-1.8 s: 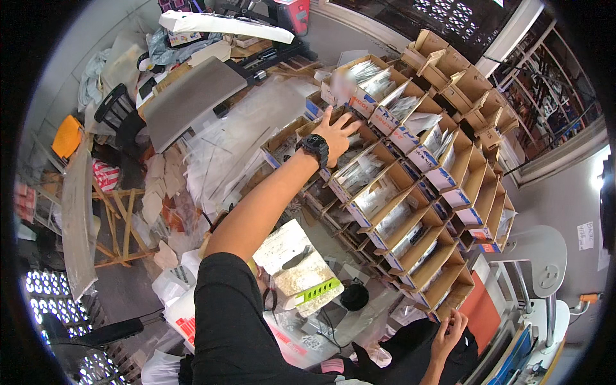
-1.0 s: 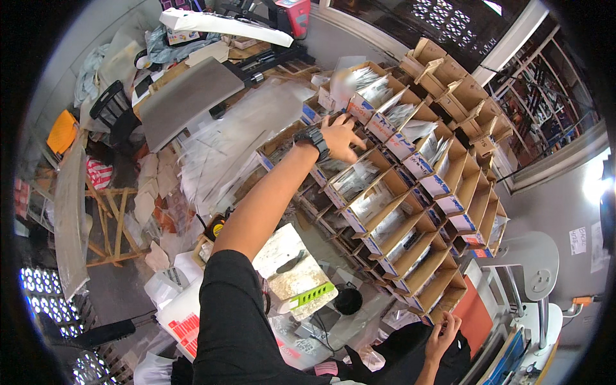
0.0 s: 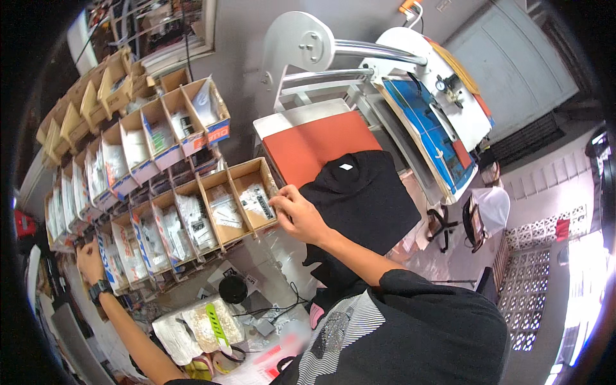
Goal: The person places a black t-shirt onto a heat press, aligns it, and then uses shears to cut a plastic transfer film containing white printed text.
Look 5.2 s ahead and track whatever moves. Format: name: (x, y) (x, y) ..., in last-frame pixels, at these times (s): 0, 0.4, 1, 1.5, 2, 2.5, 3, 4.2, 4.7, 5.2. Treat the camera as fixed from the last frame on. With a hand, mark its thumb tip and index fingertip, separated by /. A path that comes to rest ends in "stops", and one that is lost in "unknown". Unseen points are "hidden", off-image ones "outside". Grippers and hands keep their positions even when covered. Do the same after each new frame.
small grey label transfer film: hidden hidden (89, 264) (366, 261) (380, 213) (342, 172) stops
left hand: (92, 240)/(90, 245) (95, 242)/(93, 242) (81, 261)/(81, 258) (359, 258)/(346, 239) (339, 187)/(339, 179) (335, 192)/(329, 182) (341, 193)/(330, 183) stops
right hand: (280, 213)/(273, 203) (287, 212)/(279, 203) (301, 206)/(294, 201) (363, 259)/(357, 256) (378, 210)/(375, 211) (347, 168)/(345, 169) (354, 179)/(351, 171) stops

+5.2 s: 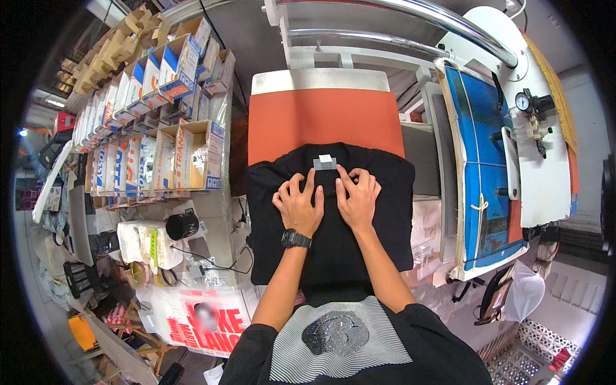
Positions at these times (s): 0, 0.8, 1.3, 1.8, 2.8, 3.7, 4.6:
blue and white sliding heat press head: (505, 168) (505, 168) (505, 168) (505, 168) (501, 164) (469, 156) (361, 164)
left hand: (318, 189)/(312, 172) (317, 190)/(311, 173) (317, 189)/(310, 173) (316, 188)/(309, 172) (265, 210)/(253, 186) (217, 224)/(211, 218) (161, 158)/(159, 161)
right hand: (340, 182)/(340, 168) (340, 181)/(340, 168) (340, 182)/(340, 168) (340, 181)/(339, 168) (523, 235)/(531, 227) (482, 245)/(491, 237) (368, 274)/(465, 249)

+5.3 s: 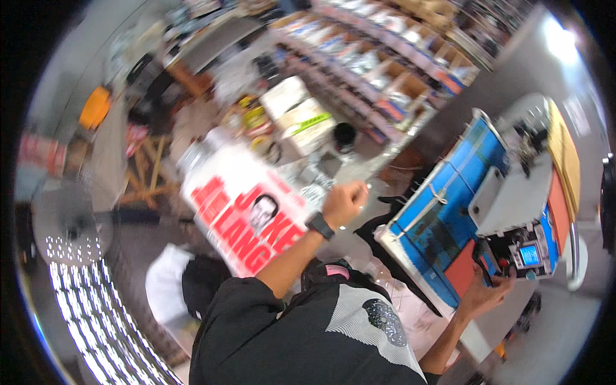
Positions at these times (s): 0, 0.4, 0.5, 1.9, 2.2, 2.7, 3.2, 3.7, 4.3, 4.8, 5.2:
blue and white sliding heat press head: (486, 207) (488, 206) (475, 203) (491, 210) (482, 206) (452, 201) (476, 196) (480, 199) (479, 200) (480, 210) (481, 204)
left hand: (365, 191)/(364, 191) (294, 318)/(291, 318) (293, 334)/(290, 335) (287, 296)/(288, 294) (313, 313)/(313, 311) (292, 329)/(289, 328) (307, 327)/(304, 324) outside outside (274, 336)/(272, 335) (304, 323)/(301, 319)
right hand: (479, 267)/(507, 266) (463, 225)/(469, 223) (462, 221)/(467, 221) (490, 212)/(503, 215) (477, 209)/(488, 212) (466, 211)/(472, 211) (469, 211)/(474, 214) (472, 214)/(478, 213) (473, 219)/(476, 220) (469, 222)/(469, 225) (464, 221)/(471, 218)

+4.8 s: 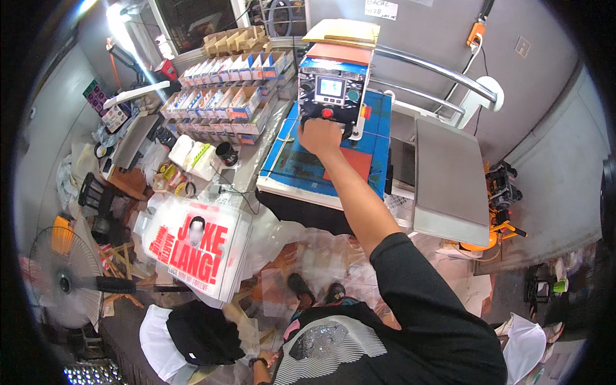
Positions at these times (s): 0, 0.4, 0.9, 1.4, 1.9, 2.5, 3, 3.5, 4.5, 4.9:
black t-shirt: (303, 214) (303, 214) (303, 214) (303, 214) (303, 214) (303, 214) (303, 214) (303, 214) (331, 174) (324, 185)
blue and white sliding heat press head: (329, 125) (326, 120) (324, 119) (327, 120) (324, 118) (327, 120) (326, 117) (340, 113) (457, 150) (466, 148)
left hand: (273, 355)/(273, 355) (285, 323)/(283, 323) (276, 336)/(273, 337) (272, 298)/(273, 299) (275, 335)/(273, 337) (277, 322)/(279, 325) (275, 324)/(278, 328) (291, 321)/(289, 322) (313, 136)/(312, 130) (329, 141)/(325, 132)
right hand: (301, 129)/(311, 134) (294, 130)/(309, 128) (292, 139)/(307, 135) (295, 139)/(308, 136) (295, 139)/(309, 134) (300, 130)/(316, 126) (302, 129)/(317, 126) (314, 131)/(327, 127) (464, 179)/(466, 177) (362, 153)/(360, 146)

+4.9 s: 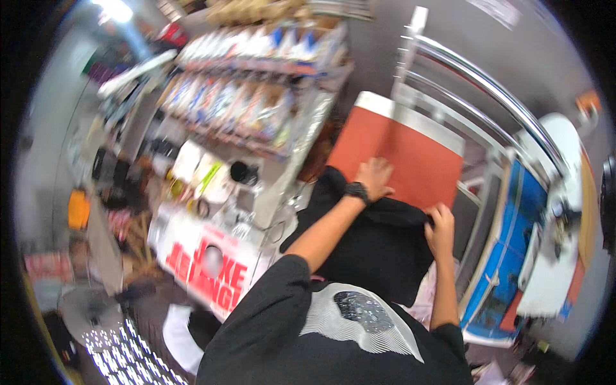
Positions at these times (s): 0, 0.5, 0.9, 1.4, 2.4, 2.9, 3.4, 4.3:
black t-shirt: (371, 241) (373, 237) (374, 229) (366, 255) outside (394, 195) stops
small orange silicone pad: hidden (284, 192) (269, 185) stops
left hand: (390, 187)/(387, 171) (273, 191)/(269, 189) (363, 177)/(361, 162) (328, 183)/(331, 174) (139, 257)/(136, 250) (356, 97)/(344, 98) (367, 90)/(354, 91) (325, 139)/(315, 130)
right hand: (428, 222)/(428, 213) (438, 198)/(443, 200) (446, 211)/(451, 209) (462, 270)/(468, 266) outside (484, 161)/(483, 171) (472, 149)/(474, 155) (455, 210)/(468, 208)

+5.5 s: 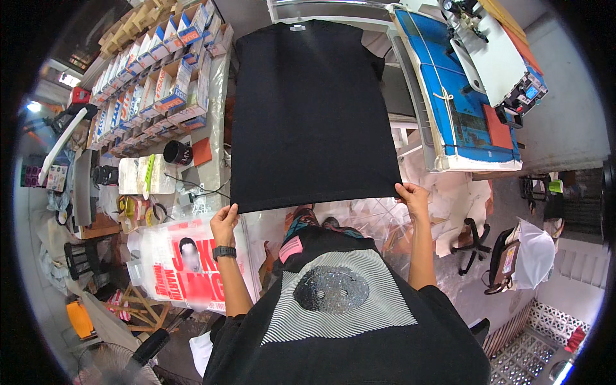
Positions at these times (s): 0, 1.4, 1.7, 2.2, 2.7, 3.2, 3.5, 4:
black t-shirt: (313, 116) (307, 97) (306, 100) (306, 90) (306, 104) (307, 99) stops
left hand: (234, 205)/(234, 206) (261, 49)/(251, 41) (245, 50)/(238, 53) (295, 49)/(292, 38) (239, 65)/(241, 74) (230, 63)/(229, 72) (231, 64)/(230, 72) (231, 61)/(229, 64)
right hand: (396, 184)/(396, 188) (355, 43)/(368, 41) (361, 42)/(368, 46) (307, 45)/(309, 35) (369, 56)/(366, 63) (370, 51)/(372, 56) stops

